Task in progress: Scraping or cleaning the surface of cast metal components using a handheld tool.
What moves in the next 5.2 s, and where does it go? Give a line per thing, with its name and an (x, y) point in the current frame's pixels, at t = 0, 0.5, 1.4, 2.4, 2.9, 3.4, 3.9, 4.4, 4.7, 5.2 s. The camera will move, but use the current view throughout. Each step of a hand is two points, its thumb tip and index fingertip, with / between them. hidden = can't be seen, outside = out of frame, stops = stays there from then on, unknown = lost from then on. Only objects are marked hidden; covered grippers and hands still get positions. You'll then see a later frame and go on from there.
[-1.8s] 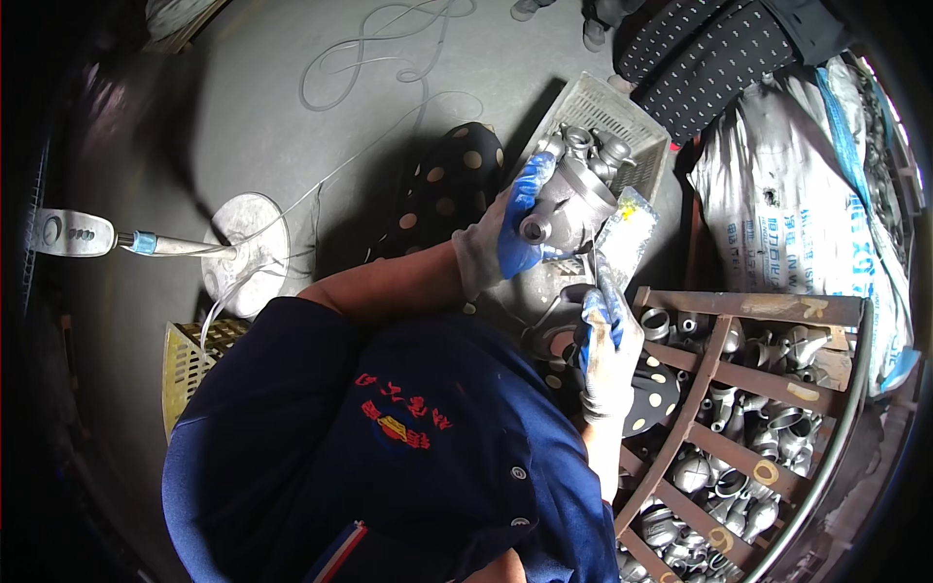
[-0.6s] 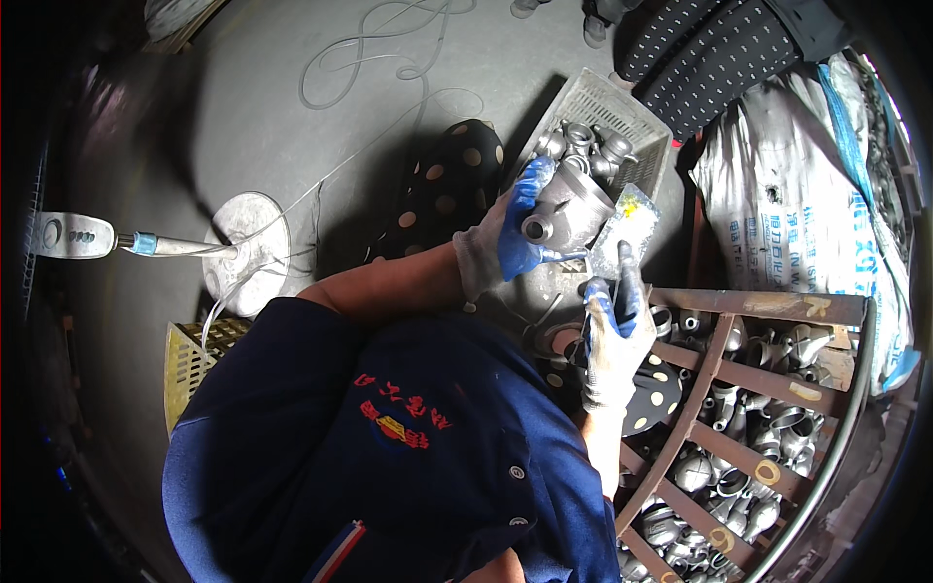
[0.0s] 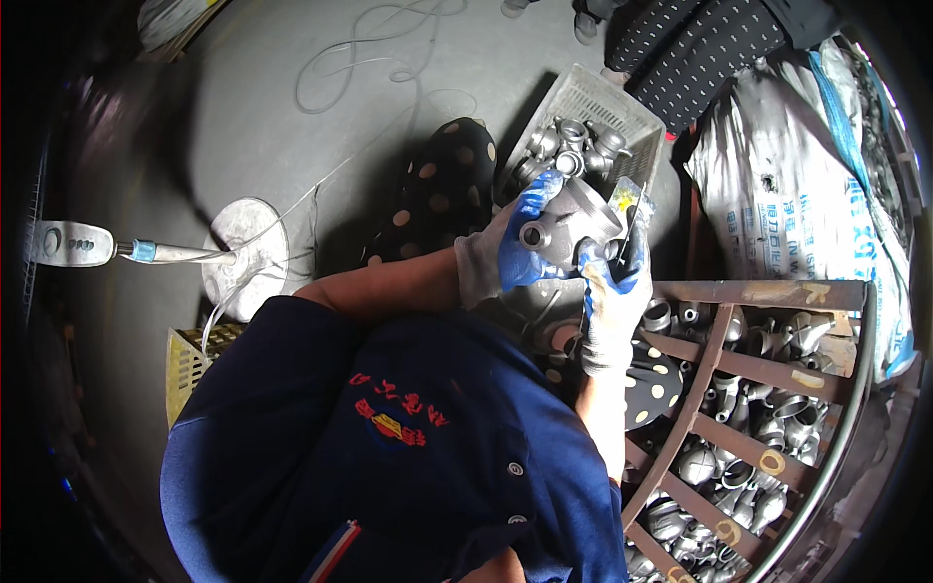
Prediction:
silver cast metal housing: (571, 224) (570, 215) (566, 215) (567, 220) (568, 222) (571, 227) (572, 243) (570, 245) (569, 247) (570, 223)
metal scraping knife: (630, 238) (630, 272) (592, 263) (603, 262) (598, 269) (649, 261) (635, 252) (627, 259) (646, 260) (663, 265)
left hand: (560, 178)/(604, 201) (550, 181)/(593, 195) (564, 233)/(569, 186) (556, 229)/(556, 233) (555, 235)/(560, 230) (555, 234)/(548, 239) (568, 220)/(585, 211) (571, 267)/(596, 218) (577, 290)/(599, 223) (558, 207)/(582, 195)
right hand: (595, 251)/(632, 215) (619, 289)/(638, 254) (596, 294)/(601, 275) (614, 296)/(616, 277) (604, 294)/(611, 273) (607, 280)/(644, 244) (592, 264)/(600, 238) (585, 278)/(601, 239) (598, 280)/(611, 243) (629, 269)/(639, 245)

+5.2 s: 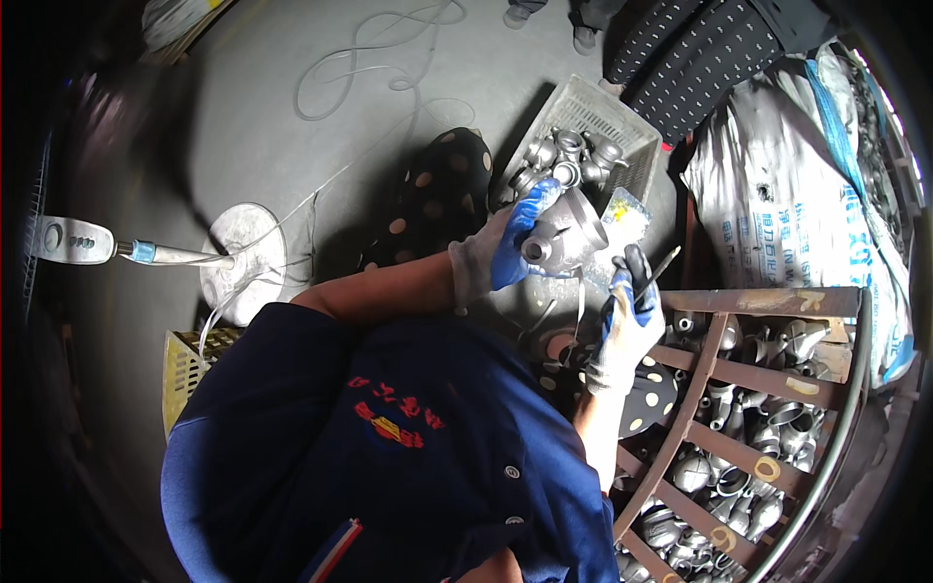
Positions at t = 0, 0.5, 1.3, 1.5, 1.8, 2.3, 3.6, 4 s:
silver cast metal housing: (564, 233) (586, 221) (581, 229) (582, 233) (582, 231) (579, 232) (864, 397) hidden
metal scraping knife: (656, 274) (632, 285) (646, 286) (646, 287) (648, 288) (646, 286) hidden hidden
left hand: (553, 217)/(576, 206) (560, 179)/(558, 147) (564, 198)/(574, 171) (574, 227)/(569, 165) (560, 194)/(572, 173) (555, 189)/(573, 177) (577, 167)/(593, 180) (549, 137)/(561, 142)
right hand: (623, 279)/(633, 255) (586, 276)/(596, 261) (603, 290)/(608, 268) (604, 293)/(607, 270) (603, 293)/(610, 268) (610, 292)/(611, 265) (859, 456)/(871, 432) unknown

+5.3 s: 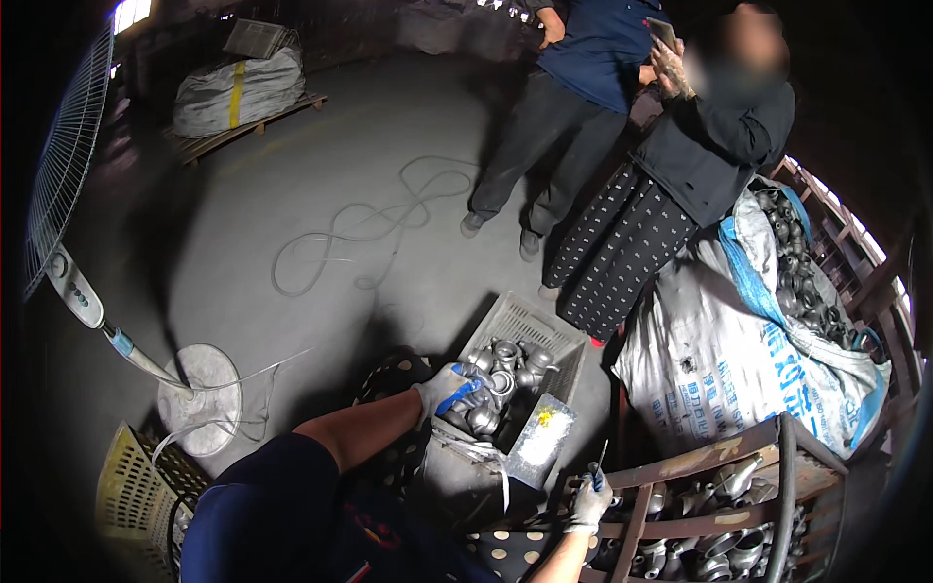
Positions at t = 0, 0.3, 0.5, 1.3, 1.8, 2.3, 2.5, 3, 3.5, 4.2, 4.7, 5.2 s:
metal scraping knife: (599, 466) (599, 465) (600, 467) (583, 495) (582, 492) (575, 496) (572, 494) (577, 482) (598, 476) (572, 479) (567, 479) (557, 482)
silver cast metal housing: hidden hidden hidden hidden hidden hidden hidden (526, 355) (483, 421) (507, 433) (512, 439) (516, 443)
left hand: (478, 404)/(493, 395) (478, 402)/(486, 393) (478, 368)/(484, 369) (549, 373)/(552, 356) (546, 370)/(547, 364) (542, 377)/(547, 367) (543, 375)/(544, 369) (526, 354)/(533, 351) (471, 402)/(483, 394) (476, 397)/(496, 397) (487, 407)/(511, 400) (489, 429)/(515, 401)
right hand: (585, 478)/(588, 466) (589, 473)/(589, 465) (587, 480)/(590, 468) (575, 497)/(580, 495) (565, 498)/(569, 487) (570, 495)/(575, 481) (570, 496)/(573, 483) (571, 493)/(573, 482) (583, 488)/(583, 477) (533, 488)/(532, 480) (542, 482)/(531, 478) (543, 487)/(522, 492)

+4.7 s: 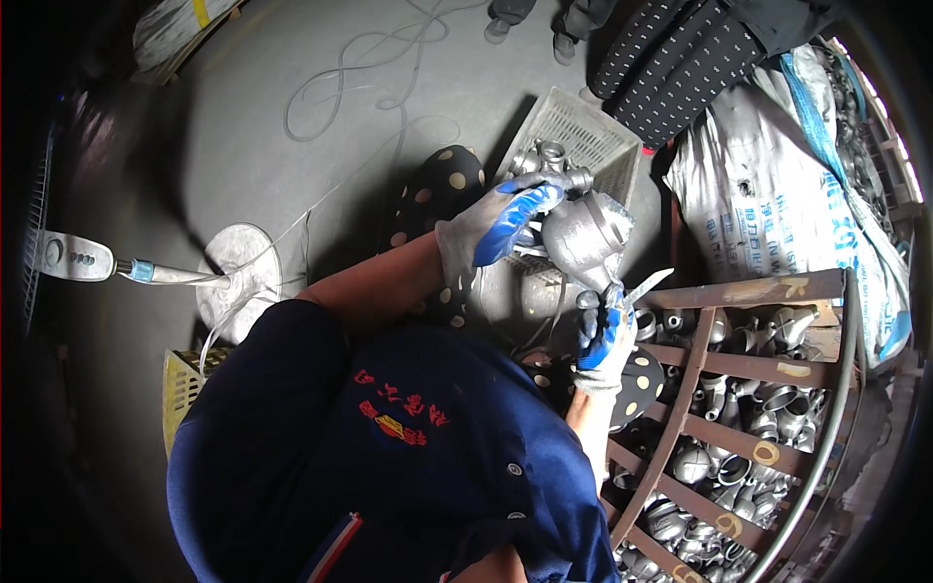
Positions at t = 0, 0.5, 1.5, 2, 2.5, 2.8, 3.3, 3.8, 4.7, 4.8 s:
metal scraping knife: (643, 289) (630, 292) (624, 280) (616, 285) (608, 285) (612, 278) (618, 281) (657, 296) (646, 297) (644, 298)
silver cast metal housing: (585, 236) (588, 242) (583, 271) (561, 263) (557, 253) (559, 244) (556, 257) (543, 263) (567, 273) (571, 272)
left hand: (557, 194)/(582, 187) (561, 220)/(586, 188) (548, 253)/(567, 239) (551, 272)/(569, 249) (547, 243)/(567, 230) (540, 207)/(566, 218) (544, 239)/(569, 238) (541, 258)/(554, 249) (528, 233)/(544, 237) (532, 229)/(548, 233)
right hand: (617, 290)/(604, 286) (615, 297)/(592, 303) (609, 298)/(591, 294) (579, 311)/(592, 288) (563, 304)/(581, 284) (567, 314)/(575, 292) (581, 310)/(580, 291) (626, 290)/(613, 277) stops

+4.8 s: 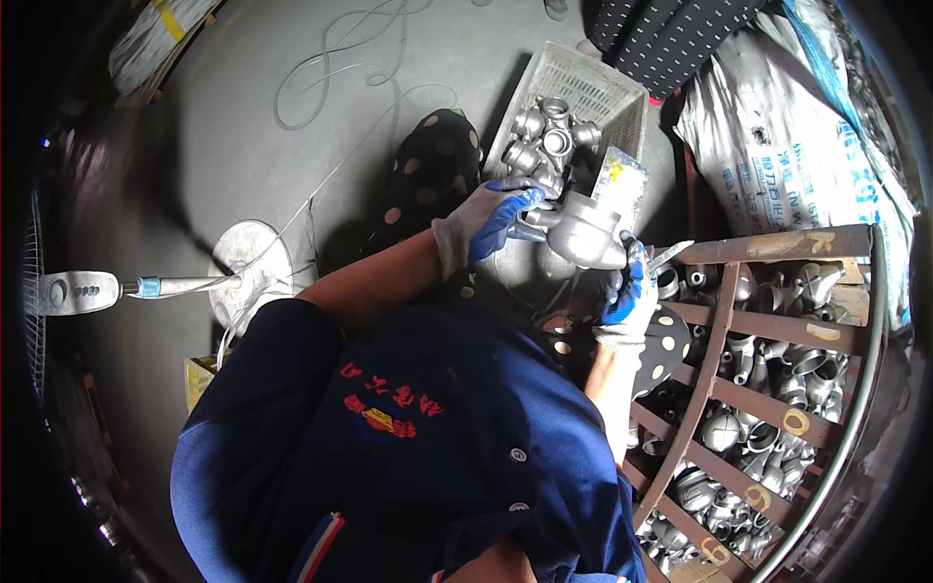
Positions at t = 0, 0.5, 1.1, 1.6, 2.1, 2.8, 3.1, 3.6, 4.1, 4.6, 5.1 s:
metal scraping knife: (665, 257) (658, 248) (673, 230) (588, 247) (582, 264) (582, 261) (583, 257) (578, 267) (577, 267) (582, 265) (571, 265)
silver cast metal housing: (585, 233) (575, 219) (568, 250) (546, 229) (545, 227) (543, 226) (541, 222) (542, 221) (547, 223) (544, 227) (550, 231)
left hand: (537, 190)/(555, 193) (534, 186)/(550, 179) (557, 235)/(580, 221) (537, 231)/(557, 188) (536, 224)/(552, 187) (537, 231)/(548, 187) (539, 225)/(549, 191) (532, 211)/(540, 203) (532, 223)/(546, 186) (531, 239)/(543, 188) (544, 254)/(557, 200)
right hand: (638, 249)/(627, 237) (631, 248)/(624, 232) (635, 237)/(626, 222) (595, 289)/(602, 262) (590, 298)/(593, 276) (585, 295)/(588, 275) (588, 294)/(591, 276) (586, 295)/(587, 279) (589, 299)/(586, 285) (568, 287)/(590, 245) (552, 285)/(564, 250)

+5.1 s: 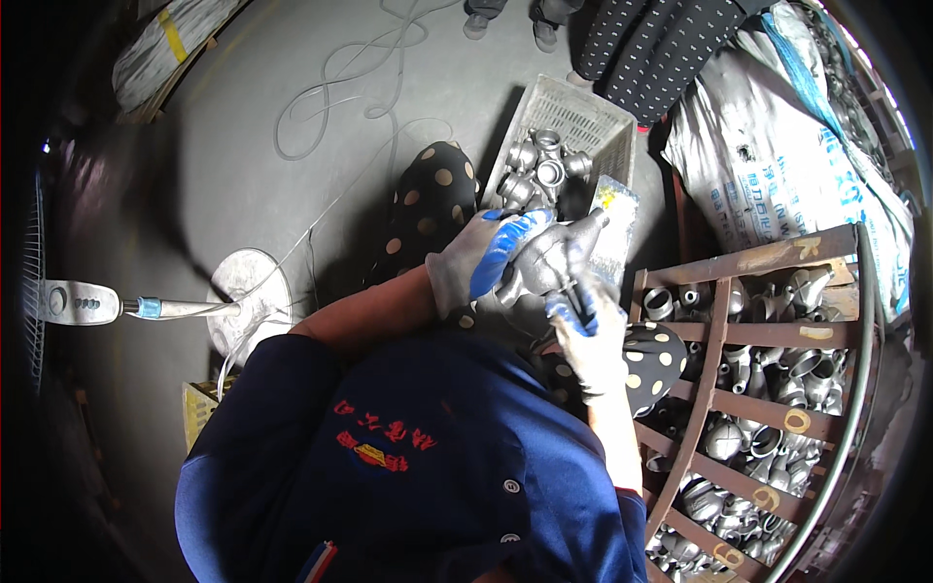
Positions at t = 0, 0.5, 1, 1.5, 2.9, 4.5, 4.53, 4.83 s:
metal scraping knife: (571, 289) (669, 261) (662, 265) (661, 287) (602, 288) hidden hidden hidden
silver cast metal housing: (551, 257) (556, 274) (569, 280) (577, 280) (547, 282) (527, 293) stops
left hand: (546, 278)/(556, 227) (550, 277)/(564, 248) (578, 267)/(584, 230) (532, 258)/(549, 244) (529, 251)/(562, 260) (523, 261)/(542, 280) (523, 261)/(542, 280) (530, 260)/(557, 276)
right hand: (553, 309)/(564, 274) (627, 276)/(635, 253) (628, 267)/(620, 252) (638, 281)/(627, 270) (591, 296)/(576, 298) (549, 309)/(540, 317) (546, 313)/(539, 319) (545, 321)/(550, 318)

